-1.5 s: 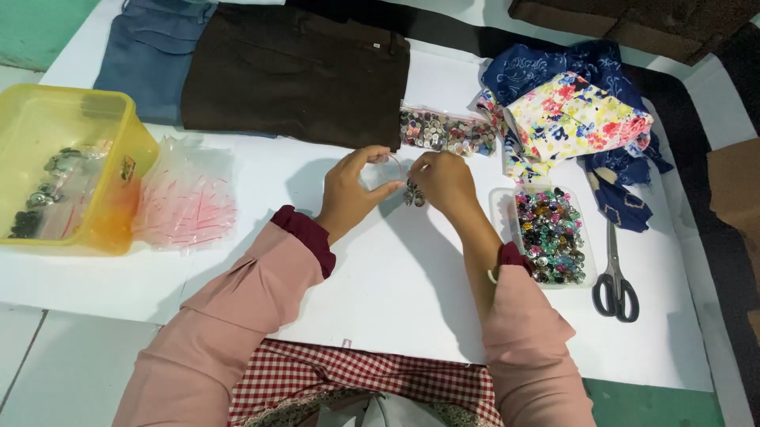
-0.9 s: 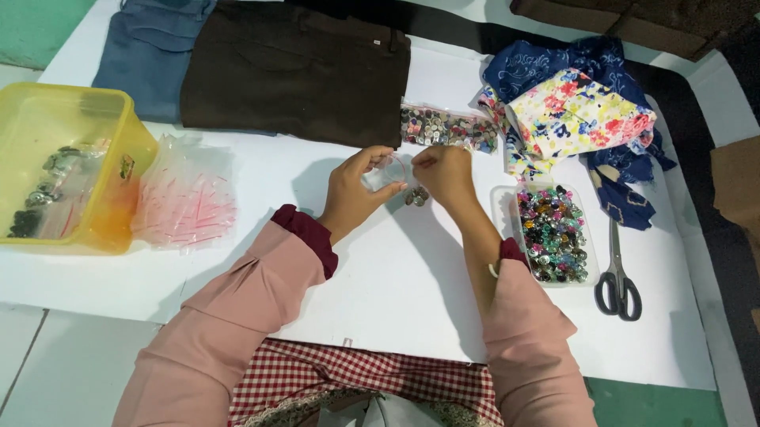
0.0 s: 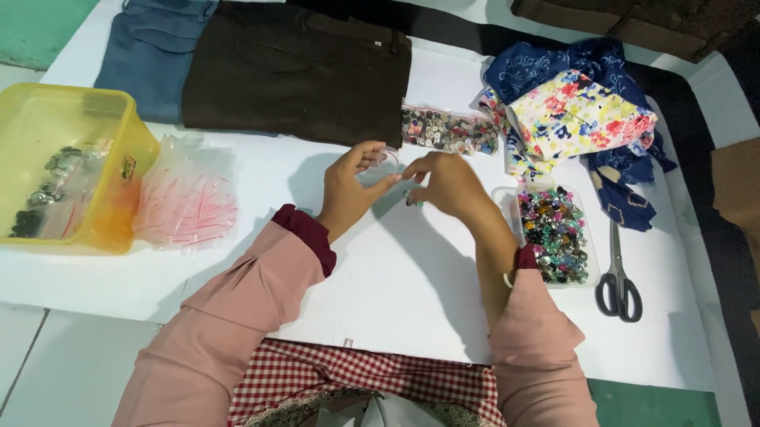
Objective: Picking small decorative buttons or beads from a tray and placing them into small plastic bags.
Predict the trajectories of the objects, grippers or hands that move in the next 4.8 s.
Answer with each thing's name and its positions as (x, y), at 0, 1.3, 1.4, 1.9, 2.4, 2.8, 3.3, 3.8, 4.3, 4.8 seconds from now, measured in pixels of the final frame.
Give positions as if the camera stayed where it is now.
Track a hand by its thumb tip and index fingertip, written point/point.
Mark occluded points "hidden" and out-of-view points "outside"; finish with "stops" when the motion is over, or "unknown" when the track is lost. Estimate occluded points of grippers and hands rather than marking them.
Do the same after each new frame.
round metallic button: (420, 203) (420, 203) (420, 203) (420, 203) (420, 203) (420, 203) (420, 203) (420, 203) (416, 200) (402, 158)
round metallic button: hidden hidden hidden hidden (424, 190) (423, 190) (394, 159) hidden hidden hidden
right hand: (417, 193)/(405, 177) (401, 202)/(396, 194) (410, 185)/(403, 180) (402, 161)/(397, 147) (432, 202)/(416, 186) (431, 195)/(423, 188) (406, 166)/(396, 153) (422, 193)/(415, 178) (423, 201)/(414, 195) (413, 165)/(409, 151)

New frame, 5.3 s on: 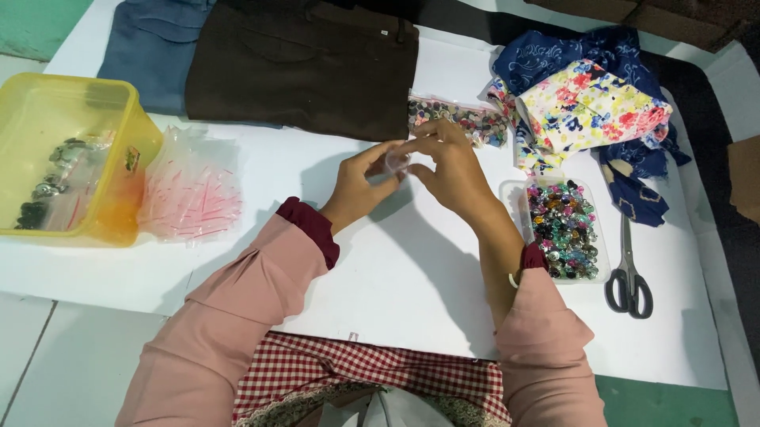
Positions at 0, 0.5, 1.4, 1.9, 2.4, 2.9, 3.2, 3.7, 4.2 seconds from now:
small clear zip bag: (391, 166) (371, 171) (20, 174) (67, 198) (57, 174) (70, 176) (70, 176) hidden hidden
left hand: (408, 176)/(405, 144) (379, 189)/(387, 175) (2, 184)/(18, 160) (35, 198)/(38, 195) (23, 185)/(28, 190) (283, 147)/(290, 152) (459, 196)/(468, 188) (547, 218)/(552, 209) (550, 215)/(556, 209)
right hand: (415, 164)/(401, 149) (380, 163)/(381, 153) (56, 189)/(28, 188) (103, 187)/(110, 195) (91, 169)/(82, 173) (323, 188)/(308, 181) (508, 201)/(498, 185) (588, 228)/(579, 205) (574, 230)/(569, 210)

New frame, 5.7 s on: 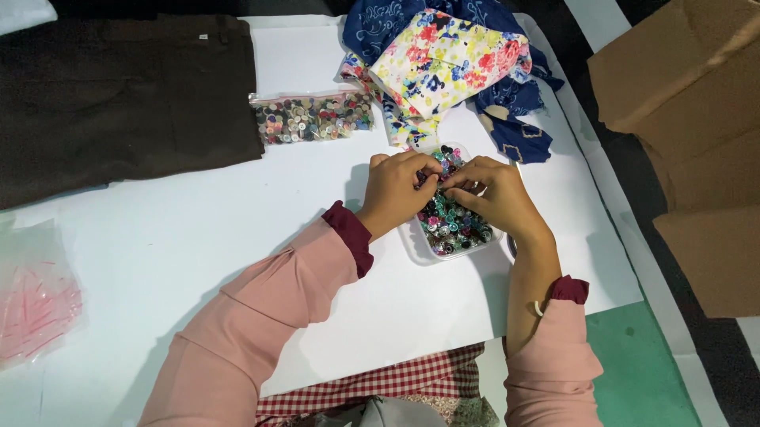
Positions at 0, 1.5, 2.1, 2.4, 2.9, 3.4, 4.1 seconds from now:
dark olive button: hidden (363, 181) (290, 181) (288, 183) (285, 181) stops
dark olive button: hidden (386, 193) (300, 182) stops
left hand: (434, 177)/(439, 172) (362, 183)/(369, 177) (282, 185)/(288, 178) (281, 186)/(288, 179) (313, 176)/(317, 153) (420, 190)/(427, 182) (444, 197)/(444, 191)
right hand: (448, 195)/(444, 185) (391, 194)/(389, 186) (307, 181)/(304, 176) (305, 181)/(300, 174) (327, 189)/(318, 165) (461, 194)/(454, 177) (456, 201)/(457, 189)

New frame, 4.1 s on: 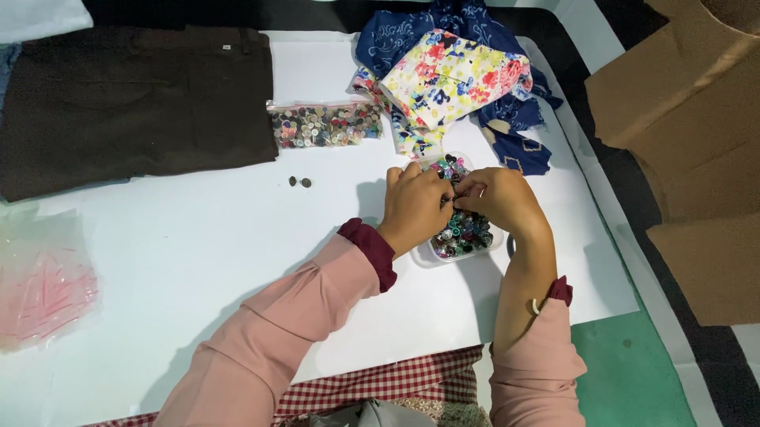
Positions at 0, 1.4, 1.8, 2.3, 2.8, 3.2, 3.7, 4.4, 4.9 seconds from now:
left hand: (446, 202)/(447, 197) (436, 179)/(438, 174) (434, 170)/(432, 168) (434, 170)/(429, 169) (433, 172)/(431, 170) (432, 170)/(429, 166) (431, 168)/(427, 166) (288, 181)/(288, 179) (291, 187)/(295, 185)
right hand: (458, 207)/(459, 195) (453, 189)/(451, 183) (457, 171)/(448, 160) (440, 179)/(438, 174) (439, 190)/(439, 183) (433, 205)/(432, 190) (434, 194)/(432, 185) (321, 193)/(319, 186) (318, 185)/(310, 181)

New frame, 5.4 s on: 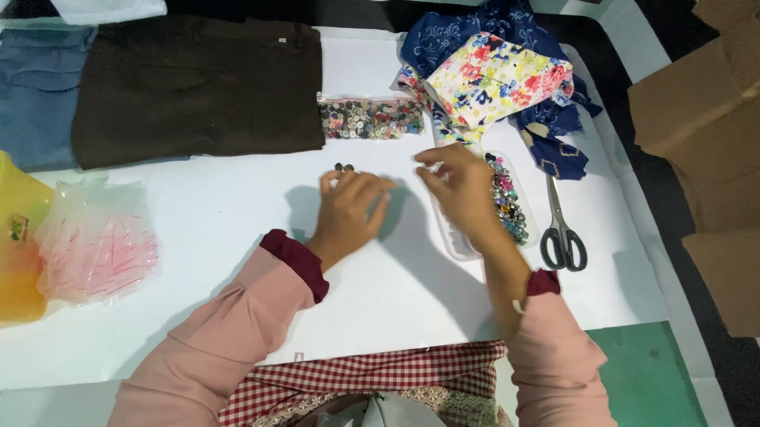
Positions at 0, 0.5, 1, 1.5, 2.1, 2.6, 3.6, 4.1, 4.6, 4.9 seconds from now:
dark olive button: hidden hidden hidden hidden hidden hidden (421, 187) (339, 186) (340, 180) (341, 180)
dark olive button: hidden hidden hidden hidden hidden hidden (449, 190) (354, 182) stops
left hand: (385, 193)/(395, 186) (471, 200)/(479, 199) (464, 216)/(463, 213) (468, 217)/(464, 214) (469, 214)/(465, 213) (472, 212)/(467, 212) (410, 190)/(412, 188) (331, 188)/(329, 187) (330, 183)/(329, 184) (331, 180)/(334, 172)
right hand: (420, 170)/(415, 157) (497, 212)/(496, 202) (490, 224)/(490, 212) (499, 208)/(494, 192) (502, 226)/(496, 214) (500, 227)/(498, 217) (452, 192)/(455, 185) (360, 181)/(358, 181) stops

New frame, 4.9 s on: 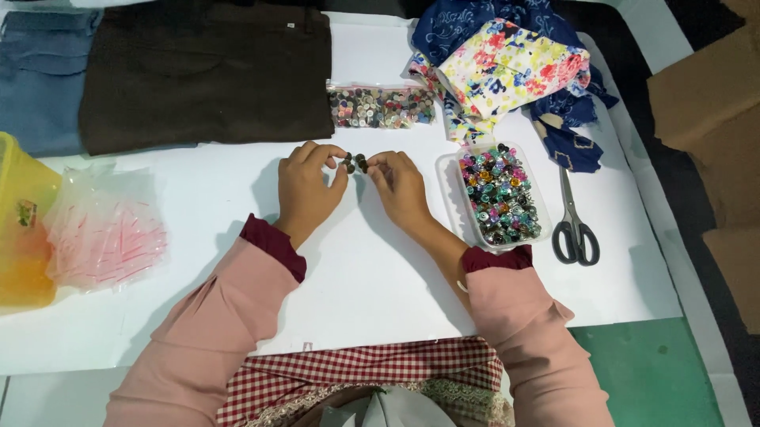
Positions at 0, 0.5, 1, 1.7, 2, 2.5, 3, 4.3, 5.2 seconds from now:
dark olive button: hidden hidden hidden hidden hidden (435, 202) (354, 175) hidden (337, 179)
dark olive button: hidden hidden hidden hidden hidden (517, 171) (374, 177) hidden (348, 179)
left hand: (339, 168)/(343, 160) (450, 221)/(459, 215) (476, 221)/(474, 222) (476, 219)/(470, 223) (481, 211)/(476, 213) (428, 201)/(436, 198) (346, 180)/(351, 173) (288, 195)/(284, 183) (135, 262)/(100, 242)
right hand: (372, 168)/(370, 165) (498, 160)/(500, 145) (521, 222)/(521, 212) (519, 228)/(520, 213) (522, 214)/(521, 205) (514, 176)/(522, 170) (385, 177)/(384, 173) (330, 186)/(334, 186) (98, 225)/(74, 221)

